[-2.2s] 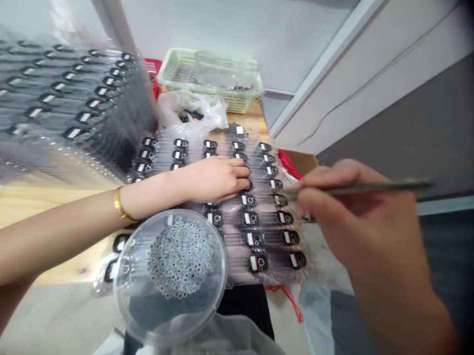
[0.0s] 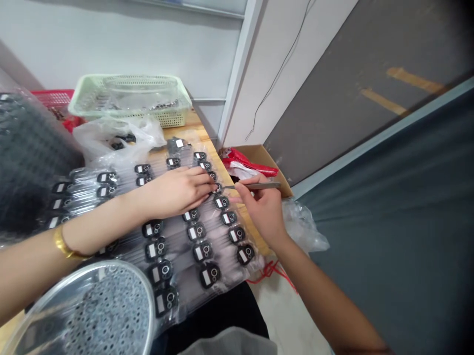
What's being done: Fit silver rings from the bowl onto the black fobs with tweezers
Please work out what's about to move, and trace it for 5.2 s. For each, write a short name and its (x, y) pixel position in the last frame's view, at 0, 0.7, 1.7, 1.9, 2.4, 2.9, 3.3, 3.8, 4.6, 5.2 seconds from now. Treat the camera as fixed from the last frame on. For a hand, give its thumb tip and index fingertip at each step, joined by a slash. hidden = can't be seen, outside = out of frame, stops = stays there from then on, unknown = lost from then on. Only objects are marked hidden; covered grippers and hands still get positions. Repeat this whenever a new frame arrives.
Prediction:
metal tweezers: (252, 186) (247, 187) (269, 188) (245, 263) (152, 315) (145, 321) (167, 291) (239, 166) (236, 170) (235, 171)
left hand: (209, 198)/(216, 191) (211, 197)/(216, 192) (211, 198)/(214, 192) (201, 195)/(205, 190) (170, 203)/(178, 198) (168, 203)/(177, 199) (170, 202)/(175, 199) (192, 187)/(199, 178) (206, 184)/(211, 177) (206, 185)/(212, 179)
right hand: (234, 183)/(239, 187) (229, 186)/(234, 189) (247, 188)/(254, 186) (210, 257)/(210, 252) (134, 307)/(118, 330) (131, 310)/(115, 336) (142, 289)/(129, 308) (222, 163)/(227, 167) (220, 167)/(223, 172) (220, 169)/(224, 173)

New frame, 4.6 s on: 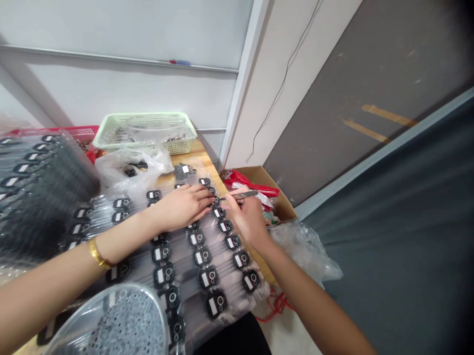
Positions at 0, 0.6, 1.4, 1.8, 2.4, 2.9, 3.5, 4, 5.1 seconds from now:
metal tweezers: (238, 196) (237, 197) outside outside (205, 242) (213, 191) (211, 192) (210, 193) (169, 323)
left hand: (212, 210)/(216, 202) (211, 210)/(217, 204) (120, 262)/(137, 235) (68, 310)/(84, 280) (95, 283)/(113, 258) (173, 223)/(183, 215) (182, 222)/(188, 214) (184, 221)/(191, 214) (121, 258)/(136, 240)
right hand: (224, 194)/(226, 198) (224, 195)/(227, 199) outside outside (175, 247)/(187, 252) (199, 195)/(206, 198) (196, 196)/(204, 199) (194, 198)/(202, 199) (144, 334)/(141, 349)

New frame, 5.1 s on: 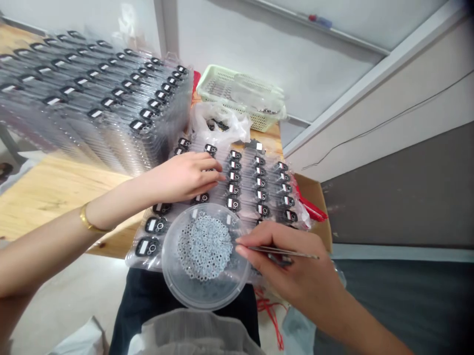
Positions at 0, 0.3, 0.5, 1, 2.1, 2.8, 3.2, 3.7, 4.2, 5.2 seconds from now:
metal tweezers: (273, 250) (269, 249) (268, 250) (307, 173) (266, 174) (267, 174) (266, 175) (267, 176) (268, 176) (269, 259)
left hand: (218, 185)/(224, 179) (217, 184)/(222, 178) (222, 181)/(227, 176) (229, 169)/(232, 166) (232, 182)/(236, 178) (233, 182)/(236, 179) (234, 181)/(236, 180) (234, 181)/(237, 179) (234, 181)/(236, 181) (182, 195)/(194, 188)
right hand: (243, 246)/(244, 252) (242, 247)/(243, 251) (240, 245)/(241, 251) (274, 172)/(278, 180) (252, 172)/(253, 177) (253, 173)/(255, 176) (252, 174)/(252, 178) (252, 174)/(253, 179) (253, 174)/(255, 178) (242, 256)/(240, 259)

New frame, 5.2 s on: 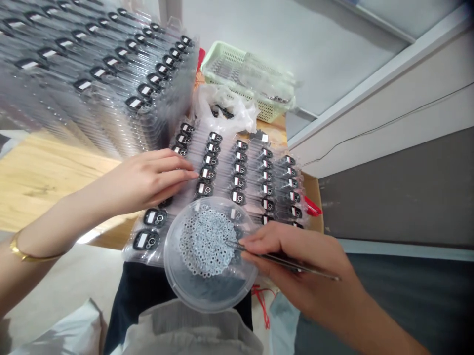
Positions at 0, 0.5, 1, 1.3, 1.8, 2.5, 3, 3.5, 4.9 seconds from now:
metal tweezers: (283, 261) (319, 222) (243, 151) (242, 154) (242, 155) (275, 143) (288, 255) (288, 236) (207, 141)
left hand: (185, 187)/(197, 179) (180, 182)/(193, 174) (205, 171)/(211, 162) (207, 170)/(210, 163) (206, 169)/(209, 162) (208, 169)/(208, 164) (171, 182)/(180, 175) (166, 182)/(175, 175) (168, 167)/(172, 153)
right hand: (252, 255)/(251, 260) (265, 215)/(273, 223) (223, 151)/(229, 156) (222, 154)/(227, 159) (222, 157)/(227, 160) (243, 149)/(253, 152) (252, 250)/(257, 258) (250, 237)/(257, 246) (187, 144)/(197, 148)

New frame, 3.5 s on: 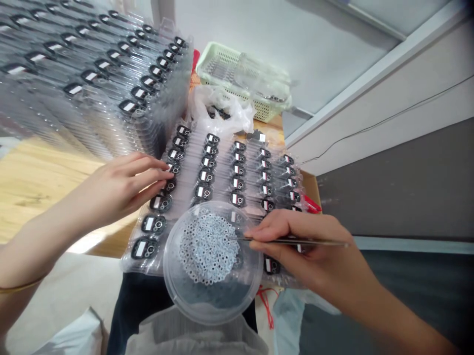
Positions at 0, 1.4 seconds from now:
metal tweezers: (290, 241) (204, 144)
left hand: (163, 187)/(172, 180) (164, 171)/(168, 157)
right hand: (252, 242)/(259, 251) (184, 147)/(193, 151)

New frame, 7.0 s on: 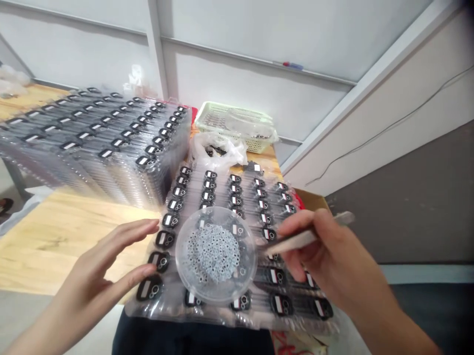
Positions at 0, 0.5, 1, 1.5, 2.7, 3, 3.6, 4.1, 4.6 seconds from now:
metal tweezers: hidden (276, 244) (258, 246) (249, 249) (206, 161) (203, 164) (205, 162) (261, 222) (256, 235)
left hand: (145, 263)/(152, 227) (139, 232)/(145, 223) (138, 228)/(140, 223) (138, 227)/(140, 224) (172, 205)/(183, 193) (174, 205)/(184, 199) (175, 206)/(184, 199) (178, 207)/(179, 202) (178, 206)/(179, 202)

